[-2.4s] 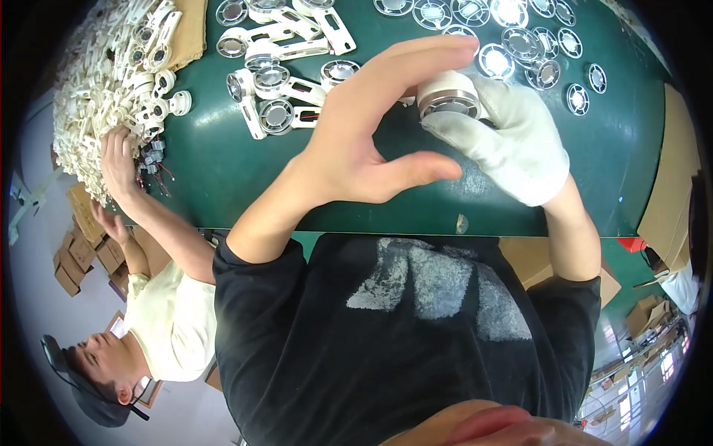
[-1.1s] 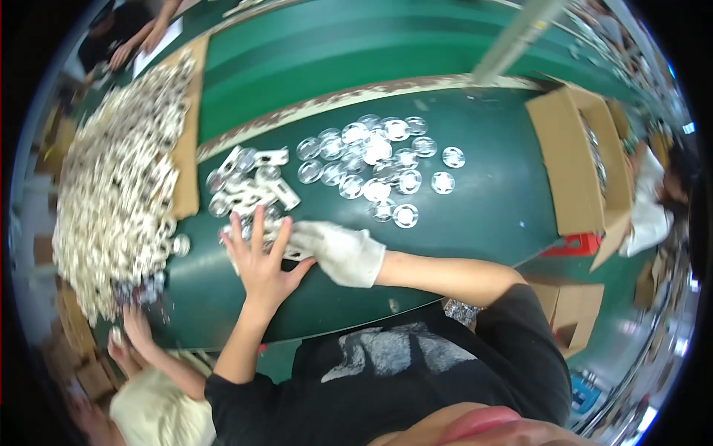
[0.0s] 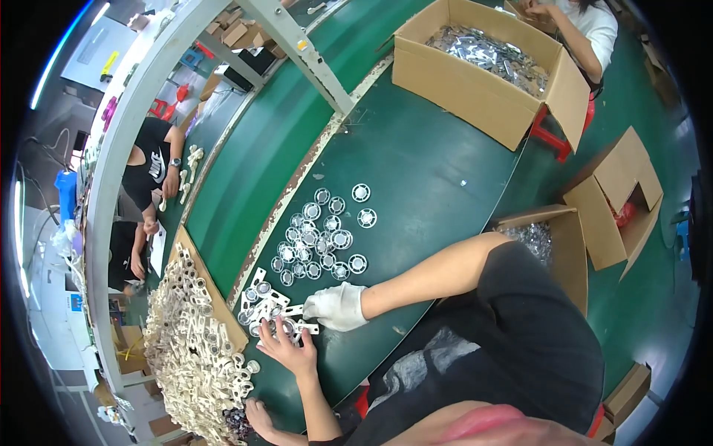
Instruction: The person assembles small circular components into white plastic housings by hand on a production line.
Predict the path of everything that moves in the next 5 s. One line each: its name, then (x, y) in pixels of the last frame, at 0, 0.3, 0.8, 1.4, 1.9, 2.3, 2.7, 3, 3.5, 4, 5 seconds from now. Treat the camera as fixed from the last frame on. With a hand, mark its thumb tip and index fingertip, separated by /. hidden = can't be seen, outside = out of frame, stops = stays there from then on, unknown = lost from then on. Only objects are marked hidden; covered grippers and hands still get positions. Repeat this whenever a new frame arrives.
white plastic housing: (252, 367) (252, 367) (252, 367) (258, 363) (252, 355) (300, 224) (310, 219) (310, 230) hidden hidden (320, 288)
round chrome cover: hidden hidden hidden hidden hidden (336, 274) (342, 279) (354, 300) (391, 299) (340, 301) (302, 299)
left hand: (306, 328)/(278, 318) (309, 334)/(275, 326) (310, 333)/(280, 324) (266, 359)/(255, 358) (237, 369)/(243, 352) (329, 280)/(317, 269) (353, 284)/(342, 272) (356, 307)/(353, 290) (416, 314)/(385, 289) (364, 305)/(336, 295) (332, 296)/(302, 283)
right hand: (321, 321)/(309, 317) (322, 323)/(311, 319) (326, 322)/(313, 319) (329, 313)/(316, 312) (328, 311)/(304, 303) (312, 228)/(310, 217) (310, 219)/(309, 204) (310, 235)/(310, 218) (315, 243)/(317, 223) (319, 248)/(326, 230) (337, 286)/(320, 275)

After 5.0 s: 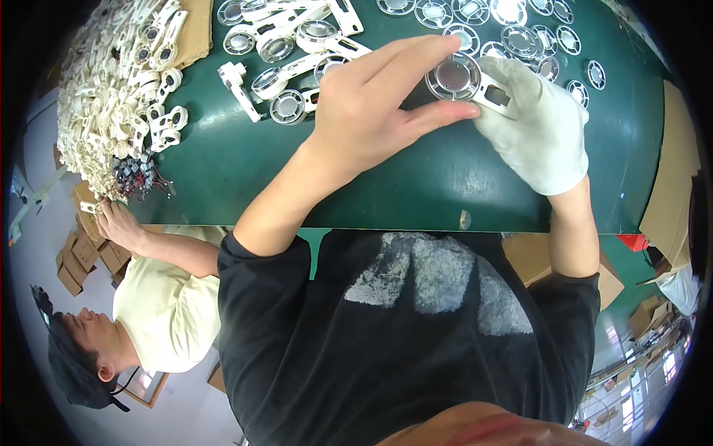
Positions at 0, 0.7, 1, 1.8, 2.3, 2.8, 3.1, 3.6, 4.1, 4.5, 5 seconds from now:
white plastic housing: (472, 85) (481, 136) (466, 129) (397, 80) stops
round chrome cover: (452, 76) (443, 116) (438, 133) (408, 59) stops
white plastic housing: hidden hidden hidden (177, 116) (513, 46) (505, 50) (491, 79) (487, 94) (482, 101) (484, 102) (486, 82)
round chrome cover: hidden hidden hidden hidden hidden (407, 9) (481, 73) (474, 85) (470, 92) (481, 98) (461, 80)
left hand: (462, 108)/(456, 45) (476, 159)/(494, 101) (494, 159)/(505, 128) (178, 110)/(170, 103) (422, 23)/(430, 4) (396, 17)/(400, 3) (428, 69)/(491, 45) (473, 113)/(495, 55) (464, 118)/(489, 61) (464, 123)/(497, 70) (492, 103)/(503, 74)
right hand: (474, 99)/(476, 61) (463, 137)/(459, 125) (462, 138)/(459, 114) (427, 124)/(417, 92) (484, 62)/(494, 33) (501, 67)/(494, 56) (478, 105)/(482, 103) (480, 119)/(459, 99) (483, 124)/(479, 117) (463, 111)/(458, 120) (463, 105)/(462, 73)

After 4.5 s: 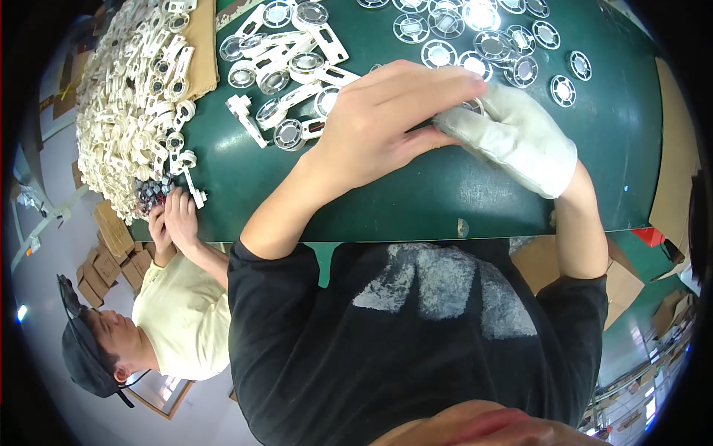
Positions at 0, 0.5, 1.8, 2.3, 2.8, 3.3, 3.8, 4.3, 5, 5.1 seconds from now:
white plastic housing: (468, 113) (465, 93) hidden hidden hidden hidden hidden hidden hidden hidden
round chrome cover: (465, 109) (442, 95) hidden hidden hidden hidden hidden hidden hidden hidden
white plastic housing: hidden hidden (475, 34) (495, 25) (462, 66) (453, 78) (455, 85) (422, 80) (415, 77) (435, 66)
round chrome cover: hidden hidden hidden (410, 27) (437, 55) (437, 70) (440, 77) (405, 78) (402, 71) (429, 73)
left hand: (452, 135)/(474, 79) (469, 113)/(475, 83) (425, 46)/(425, 8) (414, 37)/(404, 14) (414, 64)/(440, 49) (455, 103)/(450, 34) (433, 108)/(448, 43) (412, 105)/(419, 42) (409, 80)/(426, 39) (426, 75)/(444, 35)
right hand: (447, 124)/(448, 132) (450, 118)/(448, 87) (471, 56)/(485, 29) (486, 38)/(501, 18) (460, 77)/(468, 59) (458, 94)/(457, 66) (456, 96)/(456, 65) (440, 96)/(439, 85) (405, 101)/(394, 90) (422, 95)/(410, 81)

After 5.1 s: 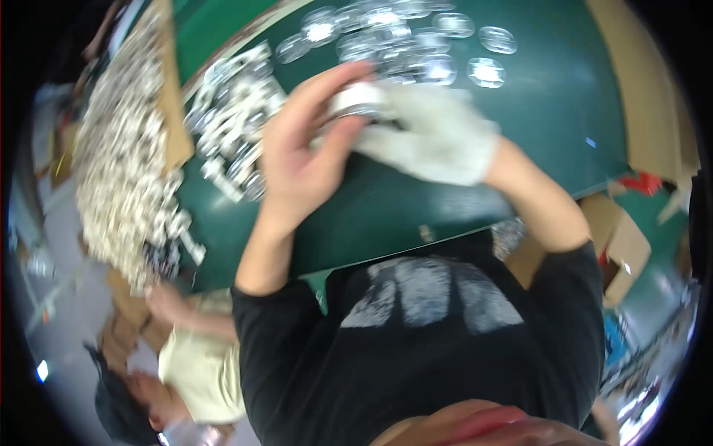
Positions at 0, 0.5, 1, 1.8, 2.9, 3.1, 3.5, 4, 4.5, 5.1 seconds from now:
white plastic housing: hidden hidden hidden (363, 92) (399, 98) (391, 102) (381, 107) (233, 107) hidden hidden
round chrome cover: hidden hidden hidden hidden (378, 98) (385, 101) (380, 115) (218, 112) hidden hidden
left hand: (354, 116)/(360, 74) (368, 131)/(373, 102) (188, 145)/(179, 138) (380, 108)/(335, 93) (375, 128)/(370, 109) (372, 133)/(371, 112) (400, 129)/(395, 94) (232, 105)/(229, 94) (157, 143)/(144, 135) (160, 140)/(148, 144)
right hand: (355, 135)/(346, 122) (364, 139)/(376, 122) (386, 110)/(376, 81) (377, 105)/(353, 64) (396, 112)/(389, 88) (380, 128)/(393, 125) (386, 130)/(382, 113) (382, 111)/(366, 77) (380, 112)/(365, 91) (371, 120)/(356, 101)

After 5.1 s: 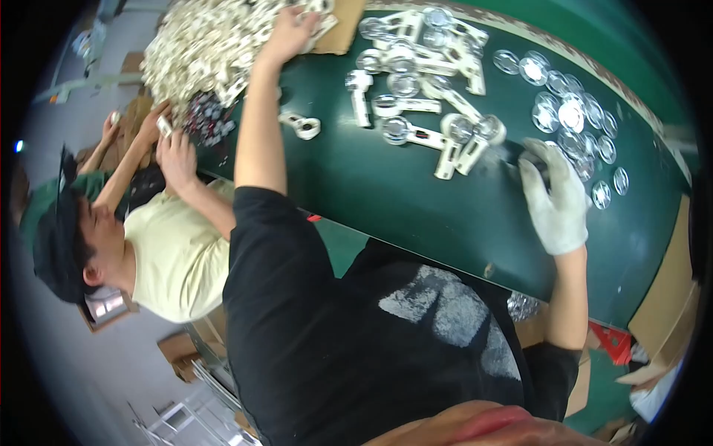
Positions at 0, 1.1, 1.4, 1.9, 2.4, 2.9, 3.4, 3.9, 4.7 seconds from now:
white plastic housing: (313, 25) (571, 123) (551, 142) (546, 149) (554, 177) (533, 163) hidden hidden hidden
round chrome cover: hidden (499, 62) (548, 124) (539, 134) (549, 176) (524, 157) hidden hidden hidden
white plastic housing: hidden (307, 54) (307, 54) (307, 54) (307, 54) (307, 54) (307, 54) (358, 45) (596, 133)
left hand: (306, 16)/(288, 10) (504, 78)/(503, 46) (533, 136)/(571, 109) (531, 159)/(557, 118) (535, 194)/(575, 157) (531, 161)/(547, 147) (301, 43)/(282, 43) (382, 51)/(361, 51) (543, 121)/(558, 95)
right hand: (526, 165)/(527, 143) (564, 140)/(581, 125) (552, 157)/(563, 137) (541, 168)/(557, 141) (531, 180)/(522, 174) (514, 188)/(532, 157) (536, 168)/(539, 138) (535, 170)/(550, 137) (581, 139)/(587, 130)

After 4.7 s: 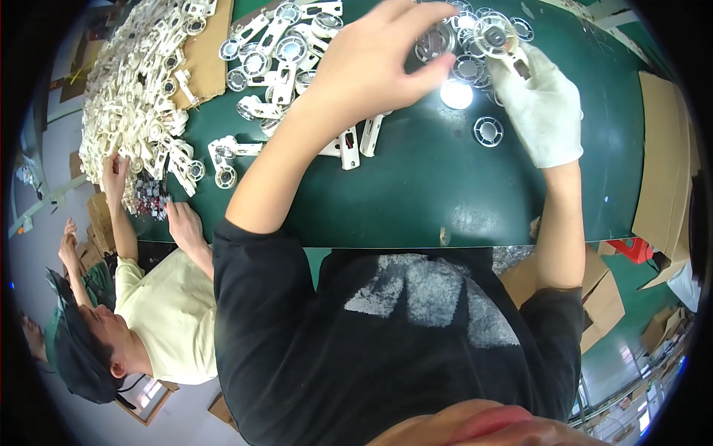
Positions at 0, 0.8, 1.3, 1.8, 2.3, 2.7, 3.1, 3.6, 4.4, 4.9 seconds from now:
white plastic housing: (504, 45) (455, 114) (453, 135) (446, 136) hidden hidden hidden hidden hidden hidden
round chrome cover: (433, 42) (434, 107) (436, 139) (429, 134) hidden hidden hidden hidden hidden hidden
white plastic housing: (222, 166) (222, 166) (222, 166) (222, 166) (210, 162) (201, 160) (475, 72) (509, 51) (455, 112) (453, 117)
round chrome cover: hidden hidden hidden hidden hidden hidden hidden (454, 99) (432, 102) (430, 107)
left hand: (436, 61)/(441, 25) (423, 136)/(447, 87) (431, 155)/(458, 103) (447, 152)/(458, 126) (222, 129)/(194, 132) (221, 161)/(210, 157) (475, 94)/(451, 63) (462, 114)/(456, 76) (455, 130)/(438, 70) (451, 134)/(439, 78)
right hand: (489, 58)/(495, 47) (450, 127)/(450, 105) (436, 149)/(457, 152) (435, 150)/(438, 129) (452, 109)/(443, 80) (432, 126)/(423, 92) (486, 82)/(490, 54) (508, 61)/(522, 41) (455, 120)/(457, 86) (462, 134)/(450, 107)

